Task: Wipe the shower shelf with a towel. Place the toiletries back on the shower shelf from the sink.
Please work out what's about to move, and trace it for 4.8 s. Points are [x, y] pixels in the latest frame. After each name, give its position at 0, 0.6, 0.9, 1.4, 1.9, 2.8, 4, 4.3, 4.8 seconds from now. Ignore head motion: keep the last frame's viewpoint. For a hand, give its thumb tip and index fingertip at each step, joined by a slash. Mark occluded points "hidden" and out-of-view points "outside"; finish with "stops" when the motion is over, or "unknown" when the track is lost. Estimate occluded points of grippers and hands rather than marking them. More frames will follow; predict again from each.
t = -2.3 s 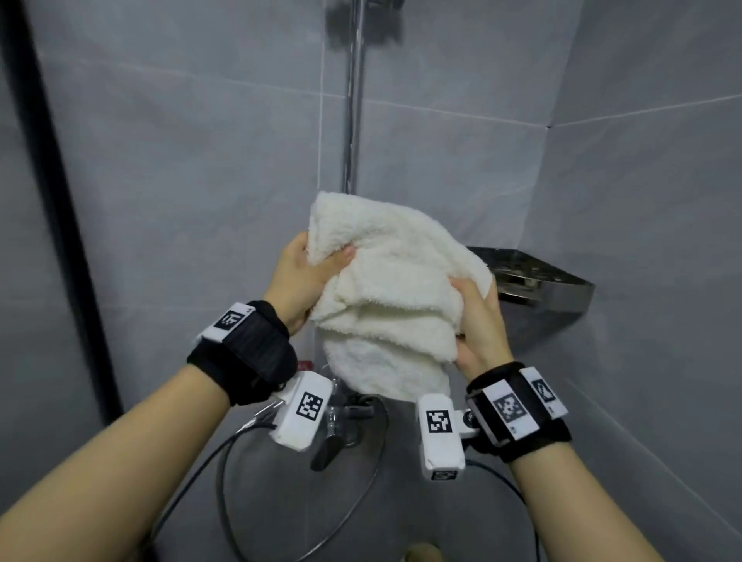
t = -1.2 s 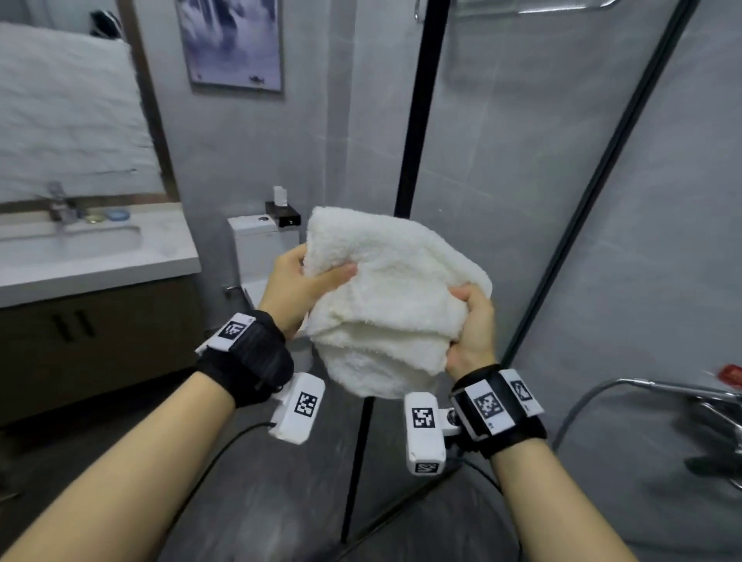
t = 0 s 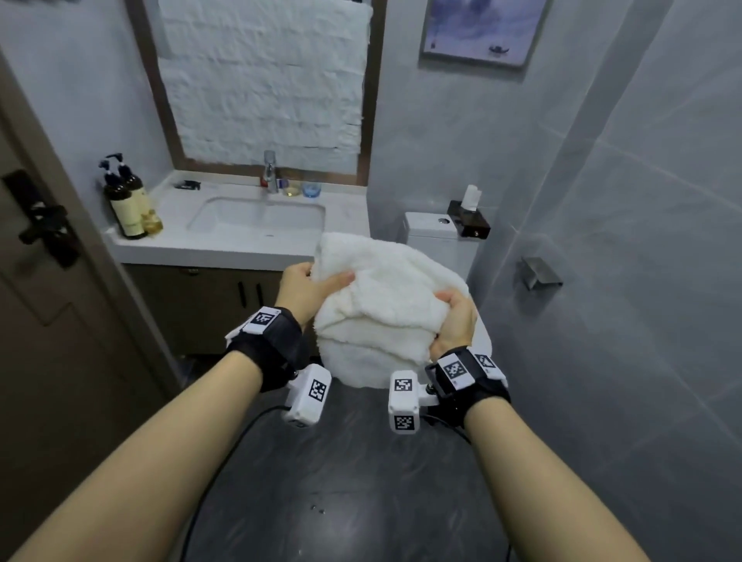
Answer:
white towel: [383, 308] [341, 236] [341, 228] [344, 225] [347, 229] [326, 211] stops
small clear bottle with gold cap: hidden hidden hidden hidden hidden [154, 204] [146, 211] [146, 205] [124, 225]
left hand: [353, 271]/[330, 283] [323, 229]/[321, 220] [325, 222]/[320, 213] [333, 218]/[321, 208] [338, 232]/[336, 231] [185, 223]/[187, 225] [153, 219]/[142, 219] [171, 219]/[157, 218] [141, 233]/[128, 232]
right hand: [432, 298]/[435, 289] [371, 236]/[374, 235] [363, 224]/[367, 231] [359, 220]/[375, 211] [350, 242]/[348, 234] [207, 223]/[205, 223] [163, 212]/[165, 212] [153, 220]/[156, 216] [145, 227]/[148, 223]

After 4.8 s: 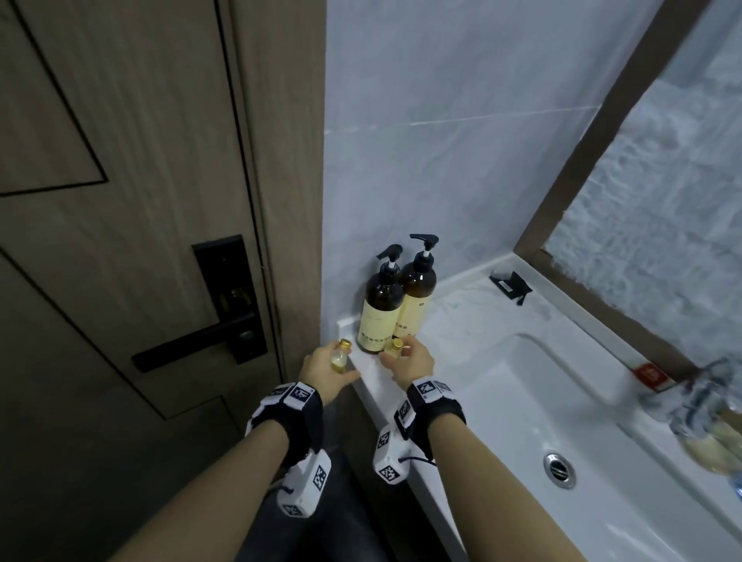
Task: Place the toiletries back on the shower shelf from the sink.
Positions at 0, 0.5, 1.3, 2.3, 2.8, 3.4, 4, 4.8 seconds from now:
brown pump bottle with yellow label: [380, 308] [380, 308] [380, 308] [391, 296] [435, 310] [617, 500] hidden hidden
brown pump bottle with yellow label: [415, 294] [415, 294] [439, 315] [420, 321] [470, 334] outside hidden hidden
small clear bottle with gold cap: [340, 356] [366, 349] [338, 344] [375, 311] [419, 302] [598, 472] hidden hidden
small pale bottle with gold cap: [394, 348] [379, 345] [354, 344] [392, 316] [439, 314] [617, 505] hidden hidden
left hand: [359, 372]/[349, 353] [387, 363]/[384, 345] [362, 365]/[353, 344] [392, 337]/[389, 305] [439, 335]/[443, 311] [600, 543]/[629, 513] unknown
right hand: [379, 353]/[393, 343] [396, 342]/[408, 332] [422, 319]/[442, 301] [404, 332]/[407, 313] [455, 326]/[452, 312] [640, 555]/[649, 532] unknown

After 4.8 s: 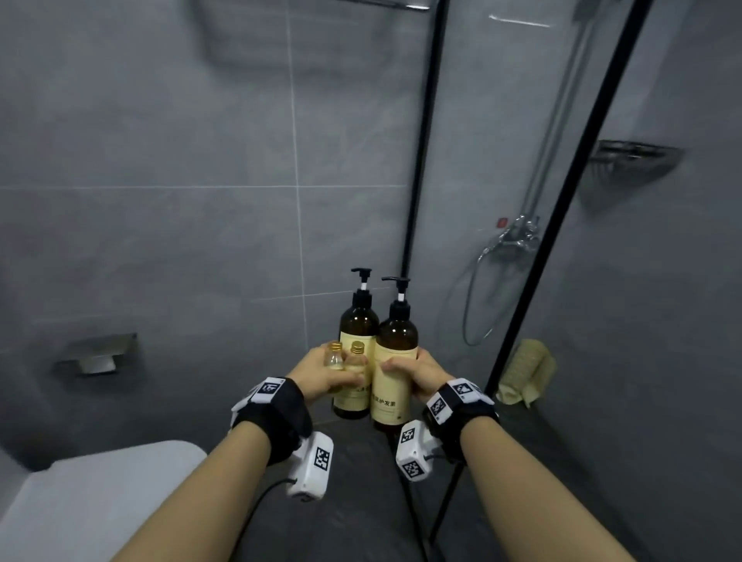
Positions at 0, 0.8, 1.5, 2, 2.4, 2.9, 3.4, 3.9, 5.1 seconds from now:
brown pump bottle with yellow label: [356, 357] [678, 378] outside [729, 216] [689, 159] [666, 107] [644, 95] [629, 111] [624, 120]
brown pump bottle with yellow label: [394, 366] outside outside outside [713, 173] [684, 116] [661, 102] [644, 120] [638, 126]
small clear bottle with gold cap: [334, 359] [640, 369] outside [701, 215] [669, 158] [651, 107] [633, 94] [621, 111] [618, 124]
small pale bottle with gold cap: [356, 360] [675, 384] outside [721, 216] [686, 158] [665, 106] [643, 93] [630, 112] [627, 125]
left hand: [362, 381]/[362, 361] [681, 410]/[677, 384] outside [732, 227]/[736, 219] [693, 168]/[696, 160] [668, 114]/[674, 107] [647, 102]/[651, 96] [630, 121]/[636, 114] [629, 134]/[631, 126]
right hand: [377, 366]/[377, 351] [718, 407]/[712, 388] outside outside [703, 164]/[701, 162] [677, 109]/[673, 106] [657, 91]/[653, 92] [643, 115]/[643, 110] [638, 126]/[637, 125]

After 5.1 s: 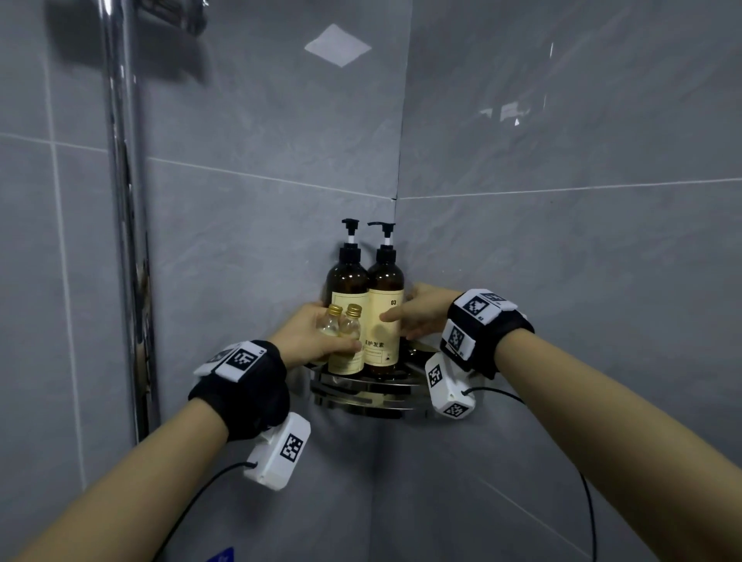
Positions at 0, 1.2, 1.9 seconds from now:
small clear bottle with gold cap: [332, 323] [379, 338] [372, 358]
left hand: [361, 345]/[362, 325] [391, 337]/[387, 337] [383, 369]/[372, 339]
right hand: [382, 318]/[383, 313] [399, 330]/[414, 329] [393, 335]/[404, 319]

